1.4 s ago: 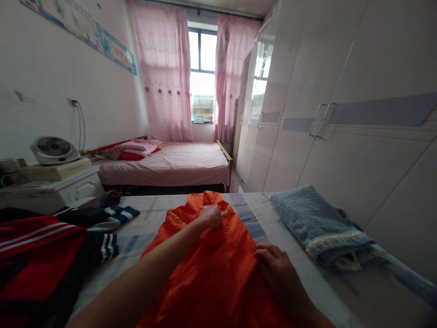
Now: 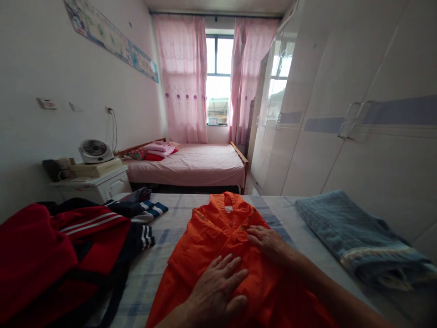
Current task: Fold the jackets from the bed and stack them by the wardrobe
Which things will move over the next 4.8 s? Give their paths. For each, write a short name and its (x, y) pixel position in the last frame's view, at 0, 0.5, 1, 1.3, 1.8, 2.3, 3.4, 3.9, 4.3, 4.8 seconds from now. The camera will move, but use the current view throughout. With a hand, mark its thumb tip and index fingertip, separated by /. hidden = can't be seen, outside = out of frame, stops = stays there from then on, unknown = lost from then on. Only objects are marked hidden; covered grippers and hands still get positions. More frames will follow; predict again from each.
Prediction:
orange hooded jacket: (229, 262) (230, 255) (230, 249) (225, 255) (236, 269) (233, 262) (233, 266) (230, 270) (236, 277) outside
left hand: (246, 302)/(250, 271) (244, 286)/(248, 272) (245, 282)/(248, 270) (243, 283)/(248, 268) (213, 237)/(221, 232) (203, 211)/(208, 217) (226, 252)/(232, 242) (209, 212)/(202, 203) (210, 207)/(209, 204) outside

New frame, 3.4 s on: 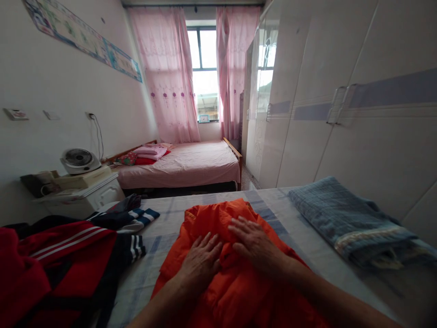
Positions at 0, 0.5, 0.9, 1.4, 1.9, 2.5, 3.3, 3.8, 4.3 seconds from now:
orange hooded jacket: (229, 269) (228, 271) (232, 280) outside outside outside outside outside (244, 322)
left hand: (221, 255)/(226, 243) (202, 214)/(195, 205) (200, 210)/(200, 206) outside (235, 271)/(234, 250) (198, 284)/(195, 267) (189, 287)/(187, 270) (189, 288)/(187, 269) (187, 290)/(188, 269)
right hand: (237, 245)/(229, 228) (241, 207)/(244, 203) (247, 203)/(245, 195) outside (230, 267)/(227, 238) (284, 277)/(290, 256) (301, 280)/(302, 259) (302, 278)/(304, 258) (308, 285)/(300, 269)

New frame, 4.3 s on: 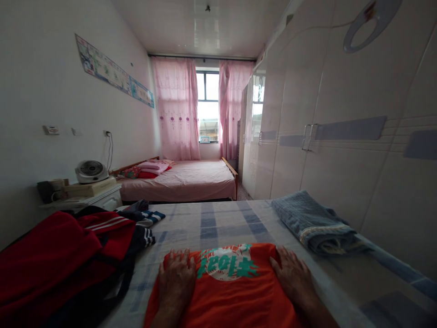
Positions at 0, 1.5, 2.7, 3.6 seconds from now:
orange hooded jacket: (229, 289) (229, 292) (226, 311) hidden
right hand: (277, 262)/(274, 255) (280, 269)/(272, 257) (264, 280)/(251, 269) (278, 257)/(278, 231)

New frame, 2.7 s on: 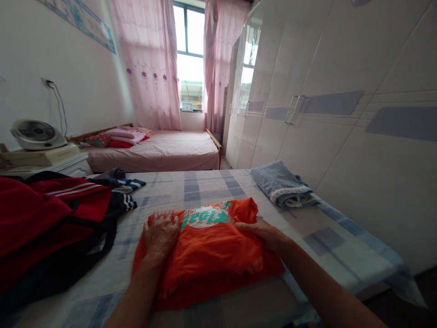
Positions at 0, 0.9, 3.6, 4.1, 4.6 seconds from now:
orange hooded jacket: (207, 249) hidden hidden (287, 179) (279, 179)
right hand: (240, 225)/(230, 220) (253, 209)/(256, 190) unknown

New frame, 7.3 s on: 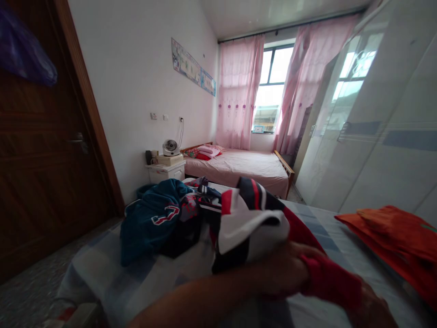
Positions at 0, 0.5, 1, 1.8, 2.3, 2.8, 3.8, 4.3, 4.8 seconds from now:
red, navy and white track jacket: hidden (287, 271) (276, 268) (309, 250) (368, 256) (337, 249) (283, 234) (271, 259) (277, 249)
right hand: (338, 285)/(327, 274) (340, 277)/(329, 269) (300, 287)/(287, 282) (379, 198)/(374, 201) unknown

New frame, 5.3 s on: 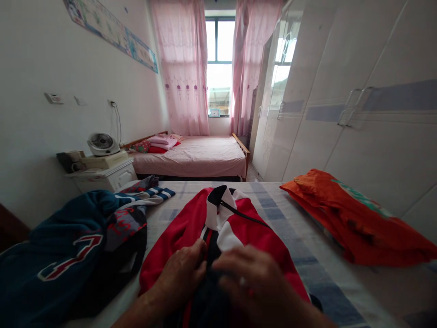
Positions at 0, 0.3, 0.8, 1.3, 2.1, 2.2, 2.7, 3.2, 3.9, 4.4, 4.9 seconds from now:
red, navy and white track jacket: (222, 251) (226, 256) (232, 251) (240, 253) (221, 233) (221, 232) (215, 239) (221, 250) (226, 232) (220, 229) (214, 240)
left hand: (202, 261)/(206, 259) (193, 267)/(192, 272) (177, 252)/(183, 246) (144, 184)/(150, 180) (193, 218)/(196, 218) (184, 213)/(187, 212) (183, 242)/(181, 223) (172, 239)/(177, 234) (176, 182)/(172, 187) (176, 173)/(175, 172) (169, 277)/(171, 266)
right hand: (223, 280)/(215, 272) (255, 203)/(245, 187) (258, 187)/(251, 181) unknown

